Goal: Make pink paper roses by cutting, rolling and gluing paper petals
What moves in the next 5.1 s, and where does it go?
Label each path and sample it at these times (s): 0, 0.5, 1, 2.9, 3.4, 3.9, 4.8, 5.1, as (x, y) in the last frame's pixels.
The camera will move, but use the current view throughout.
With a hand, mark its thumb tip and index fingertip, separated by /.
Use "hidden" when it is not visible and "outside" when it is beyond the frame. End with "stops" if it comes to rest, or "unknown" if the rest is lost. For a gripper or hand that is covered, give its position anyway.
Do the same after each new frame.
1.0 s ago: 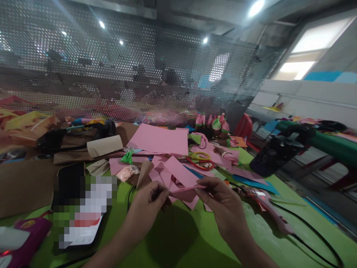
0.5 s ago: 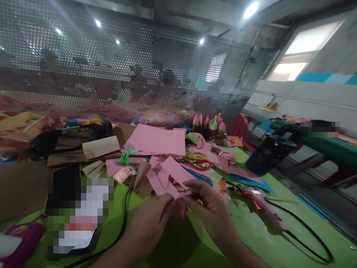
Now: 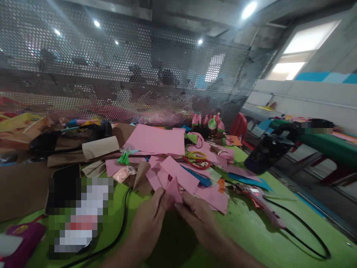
folded pink paper triangle: (173, 194) (178, 212) (182, 219) (159, 176) (159, 177) (159, 182) (164, 180) (161, 175)
left hand: (167, 194)/(169, 203) (167, 207)/(172, 212) (177, 211)/(183, 216) (152, 178)/(153, 172) (159, 183)/(162, 173) (149, 179)/(151, 175) (159, 181)/(162, 185) (156, 178)/(159, 182)
right hand: (175, 203)/(185, 216) (178, 199)/(180, 207) (182, 193)/(189, 211) (165, 188)/(155, 185) (169, 179)/(163, 168) (170, 184)/(169, 183) (172, 176)/(168, 170) (172, 173)/(172, 171)

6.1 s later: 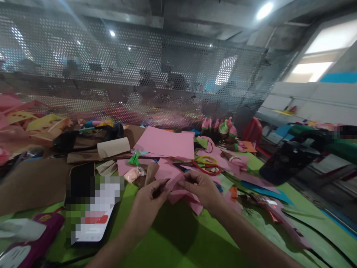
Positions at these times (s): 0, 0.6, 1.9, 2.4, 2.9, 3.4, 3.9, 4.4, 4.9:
folded pink paper triangle: (175, 183) (175, 185) (172, 179) (171, 180) (171, 179) (173, 179) (177, 188) (177, 195) (176, 196)
left hand: (170, 189)/(172, 182) (168, 185)/(169, 185) (168, 182)/(161, 196) (166, 184)/(164, 191) (165, 185)/(160, 198) (164, 185)/(163, 198) (168, 188)/(168, 199) (172, 194)/(170, 205) (169, 195)/(169, 204)
right hand: (178, 181)/(179, 183) (180, 177)/(183, 182) (180, 181)/(184, 185) (178, 183)/(182, 188) (179, 185)/(177, 173) (181, 179)/(184, 181) (180, 180)/(181, 183) (174, 190)/(178, 191) (173, 191)/(176, 194)

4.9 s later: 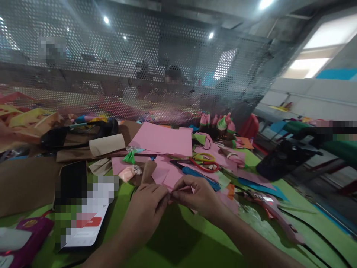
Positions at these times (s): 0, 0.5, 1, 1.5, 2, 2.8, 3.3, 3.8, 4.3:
folded pink paper triangle: (173, 196) (172, 181) (173, 183) (172, 181) (170, 181) (159, 178) (167, 187) (174, 188) (170, 185)
left hand: (166, 194)/(166, 204) (164, 187)/(161, 201) (163, 185)/(158, 200) (160, 181)/(159, 195) (162, 183)/(159, 194) (149, 175)/(151, 166) (157, 193)/(168, 171) (158, 178)/(162, 174) (161, 183)/(157, 172)
right hand: (170, 191)/(174, 194) (179, 180)/(179, 183) (177, 181)/(184, 185) (179, 179)/(186, 183) (176, 182)/(182, 186) unknown

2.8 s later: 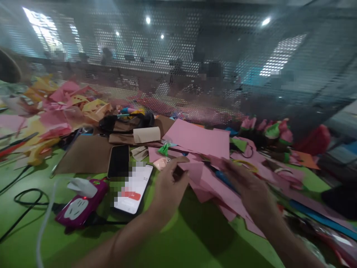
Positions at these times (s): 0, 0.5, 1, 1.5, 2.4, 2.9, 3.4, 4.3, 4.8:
folded pink paper triangle: (198, 177) (205, 188) (215, 192) (210, 187) (200, 237) (196, 239) stops
pink paper strip: hidden hidden hidden hidden (221, 196) (221, 196) (221, 196) (225, 175) (223, 175)
blue utility knife: (222, 177) (222, 177) (222, 177) (222, 177) (222, 177) (222, 177) (222, 177) (233, 185) (236, 188)
left hand: (188, 172)/(190, 164) (193, 191)/(208, 172) (198, 177)/(200, 174) (201, 182)/(195, 171) (178, 238)/(196, 245) (178, 245)/(196, 247) (178, 249)/(194, 248) (176, 252)/(196, 248) (179, 253)/(199, 249)

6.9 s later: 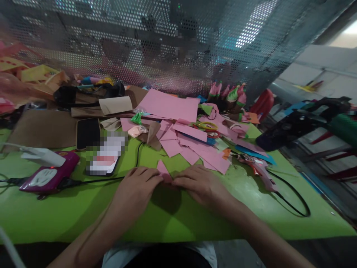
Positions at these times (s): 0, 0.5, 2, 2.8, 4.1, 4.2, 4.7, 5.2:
left hand: (153, 183)/(164, 179) (150, 185)/(168, 178) (159, 187)/(167, 187) (152, 201)/(167, 192) (162, 192)/(168, 180) (162, 191)/(168, 178) (167, 189)/(169, 172) (155, 193)/(161, 175)
right hand: (182, 183)/(172, 185) (182, 186)/(177, 188) (180, 188)/(171, 186) (173, 188)/(172, 190) (179, 192)/(168, 182) (179, 192)/(168, 181) (178, 190)/(167, 179) (176, 188)/(168, 177)

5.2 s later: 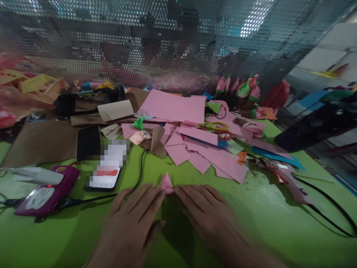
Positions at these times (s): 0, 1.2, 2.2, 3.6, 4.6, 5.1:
folded pink paper triangle: (167, 185) (169, 178) (169, 172) (170, 167) (171, 178) (172, 172)
left hand: (161, 215)/(168, 191) (170, 210)/(174, 181) (167, 196)/(169, 173) (159, 170)/(165, 170) (161, 194)/(170, 182) (161, 187)/(171, 175)
right hand: (186, 204)/(175, 191) (181, 203)/(172, 183) (177, 194)/(173, 173) (180, 172)/(173, 170) (177, 177)/(173, 178) (184, 181)/(174, 175)

